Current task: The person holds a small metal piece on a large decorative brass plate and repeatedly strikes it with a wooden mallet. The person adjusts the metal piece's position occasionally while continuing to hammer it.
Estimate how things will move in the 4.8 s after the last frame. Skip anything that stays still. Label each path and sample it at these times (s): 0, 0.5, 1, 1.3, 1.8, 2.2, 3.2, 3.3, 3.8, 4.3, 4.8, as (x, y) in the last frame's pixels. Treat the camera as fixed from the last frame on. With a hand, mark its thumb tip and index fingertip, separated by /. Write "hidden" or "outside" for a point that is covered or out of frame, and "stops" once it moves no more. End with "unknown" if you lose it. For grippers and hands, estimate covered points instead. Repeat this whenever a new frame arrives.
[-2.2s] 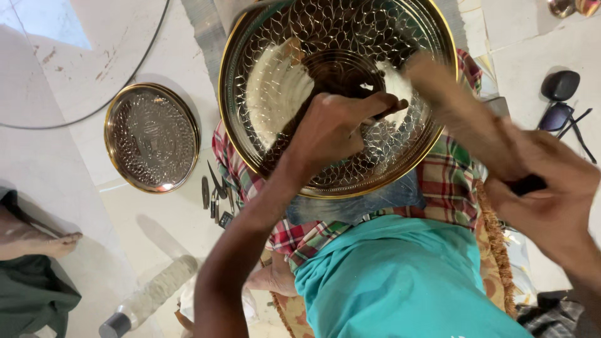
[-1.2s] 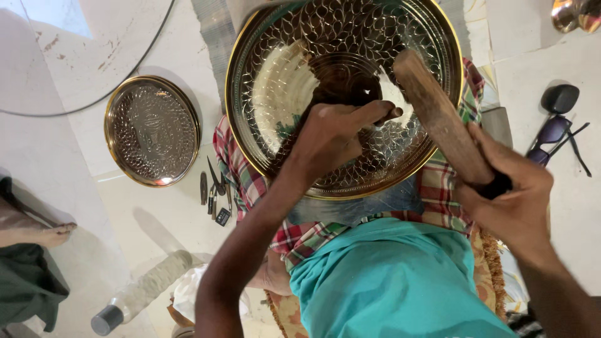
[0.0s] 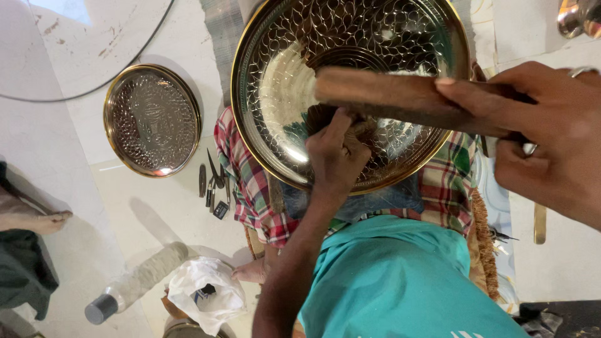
wooden mallet stick: (441, 103) (473, 170) (483, 143) (454, 127) (430, 91) (450, 136) (433, 95) (438, 94) (440, 130) (476, 149) (448, 97)
small metal chisel: (394, 117) (400, 119) (397, 115) (381, 118) (355, 124) (383, 114) (348, 126) (347, 126) (380, 113) (393, 118) (363, 109)
left hand: (354, 128)/(360, 107) (360, 122)/(405, 111) (363, 122)/(401, 107) (350, 127)/(365, 100) (344, 134)/(344, 108) (355, 123)/(385, 102) (343, 133)/(344, 107) (340, 130)/(347, 111) (355, 124)/(381, 112) (363, 128)/(405, 111) (350, 124)/(367, 96)
right hand: (502, 141)/(454, 80) (470, 218)/(494, 170) (482, 189)/(508, 136) (492, 160)/(479, 97) (497, 128)/(435, 66) (451, 185)/(467, 133) (486, 131)/(422, 75) (471, 122)/(401, 83) (468, 180)/(469, 122) (461, 190)/(498, 151) (493, 145)/(473, 79)

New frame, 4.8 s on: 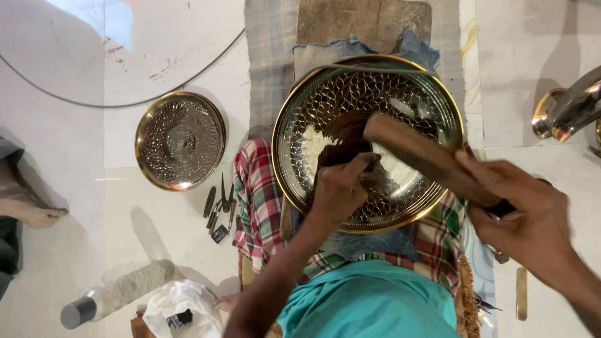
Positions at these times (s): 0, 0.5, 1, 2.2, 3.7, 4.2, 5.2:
wooden mallet stick: (443, 166) (435, 165) (455, 232) (439, 184) (432, 165) (440, 193) (468, 236)
small metal chisel: (369, 164) (359, 175) (392, 177) (367, 178) (356, 173) (358, 168) (385, 183)
left hand: (356, 175)/(374, 153) (352, 179)/(359, 164) (362, 181)/(399, 171) (360, 178)/(376, 167) (350, 188)/(356, 165) (352, 170)/(372, 160) (353, 184)/(397, 178)
right hand: (479, 213)/(465, 155) (496, 206)/(450, 154) (436, 262)/(466, 231) (465, 218)/(459, 160) (473, 209)/(449, 153) (428, 241)/(449, 194) (440, 262)/(464, 232)

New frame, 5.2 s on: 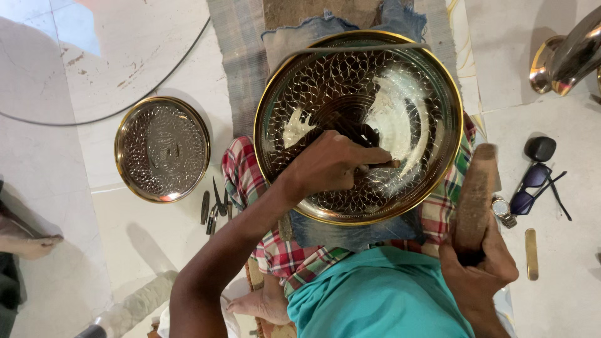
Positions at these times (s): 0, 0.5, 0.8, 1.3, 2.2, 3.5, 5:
wooden mallet stick: (474, 207) (458, 141) (430, 158) (444, 207) (441, 155) (477, 186) (481, 138)
small metal chisel: (383, 164) (353, 155) (352, 160) (381, 165) (349, 159) (361, 156) (314, 171)
left hand: (350, 169)/(395, 157) (338, 169)/(350, 140) (340, 172)/(355, 147) (353, 170)/(395, 159) (335, 168)/(349, 145) (339, 164)/(369, 144) (315, 161)/(314, 149)
right hand: (448, 236)/(470, 203) (466, 193)/(475, 131) (475, 191)/(451, 136) (443, 249)/(463, 208) (475, 187)/(454, 128) (453, 222)/(472, 198) (465, 179)/(485, 170)

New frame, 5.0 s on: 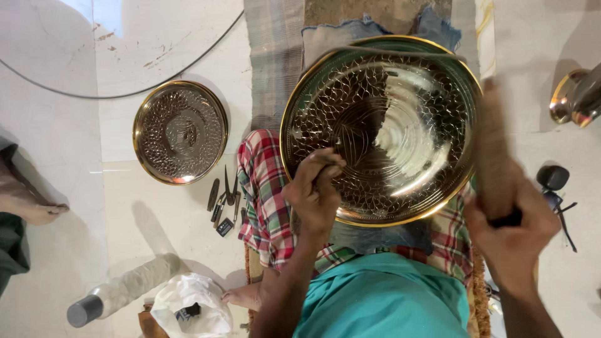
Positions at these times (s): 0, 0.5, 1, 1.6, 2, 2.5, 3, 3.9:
wooden mallet stick: (496, 160) (526, 152) (489, 189) (428, 144) (434, 156) (458, 175) (485, 238) (419, 141)
small metal chisel: (328, 171) (335, 159) (367, 163) (367, 170) (363, 179) (395, 160) (406, 175) (365, 170)
left hand: (329, 162)/(330, 150) (337, 160)/(341, 157) (362, 165)/(370, 153) (364, 171)/(367, 157) (367, 178)/(367, 155) (376, 172)/(398, 150) (379, 172)/(418, 168) (363, 174)/(363, 156)
right hand: (475, 198)/(496, 192) (472, 182)/(487, 168) (461, 226)/(476, 206) (489, 176)/(430, 122) (482, 186)/(424, 136) (486, 221)/(486, 165) (457, 261)/(488, 238) (482, 182)/(426, 119)

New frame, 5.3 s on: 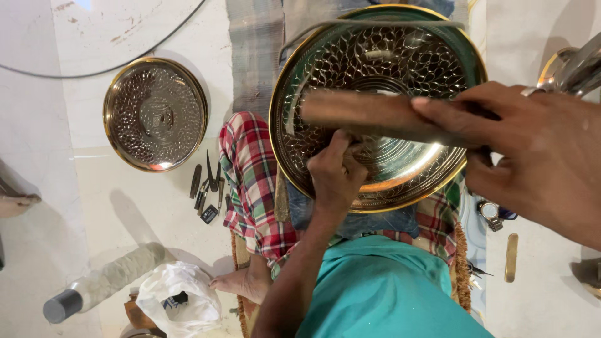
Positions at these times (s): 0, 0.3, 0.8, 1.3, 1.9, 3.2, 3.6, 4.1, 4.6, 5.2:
wooden mallet stick: (427, 120) (454, 133) (447, 205) (463, 161) (443, 123) (433, 110) (436, 120) (438, 187) (460, 165) (437, 127)
small metal chisel: (351, 147) (377, 137) (391, 153) (380, 137) (347, 147) (343, 141) (359, 128) (386, 142) (381, 140) (340, 154)
left hand: (349, 150)/(353, 128) (356, 149)/(380, 130) (358, 147)/(402, 146) (352, 149)/(384, 131) (348, 151)/(349, 134) (338, 148)/(345, 130) (342, 140)/(360, 119) (355, 140)/(396, 135) (351, 143)/(384, 131) (345, 153)/(344, 138)
right hand: (480, 158)/(426, 100) (472, 179)/(481, 121) (428, 239)/(459, 206) (468, 209)/(485, 158) (482, 158)/(427, 111) (458, 127)/(395, 94) (466, 159)/(448, 96) (434, 226)/(455, 187) (457, 202)/(483, 156) (481, 160)/(420, 109)

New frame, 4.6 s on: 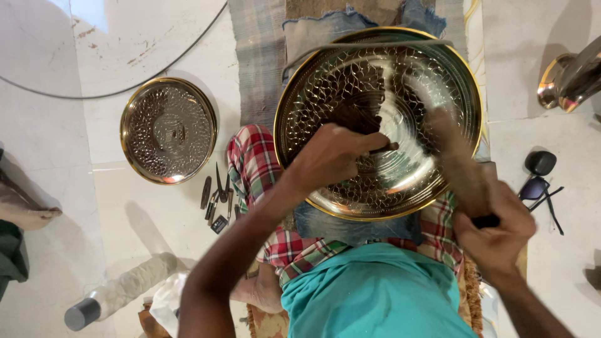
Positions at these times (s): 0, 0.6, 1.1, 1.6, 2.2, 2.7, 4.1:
wooden mallet stick: (463, 171) (436, 135) (422, 124) (432, 126) (395, 109) (460, 153) (416, 121)
small metal chisel: (384, 148) (344, 163) (346, 155) (351, 160) (349, 151) (375, 139) (348, 153)
left hand: (355, 152)/(386, 140) (349, 162)/(347, 147) (347, 162)/(339, 135) (355, 158)/(349, 143) (341, 153)/(346, 136) (352, 149)/(379, 129) (347, 156)/(343, 135)
right hand: (462, 208)/(486, 162) (482, 166)/(420, 118) (475, 164)/(419, 107) (468, 160)/(408, 108) (445, 142)/(396, 68) (471, 191)/(478, 136) (476, 151)/(421, 95)

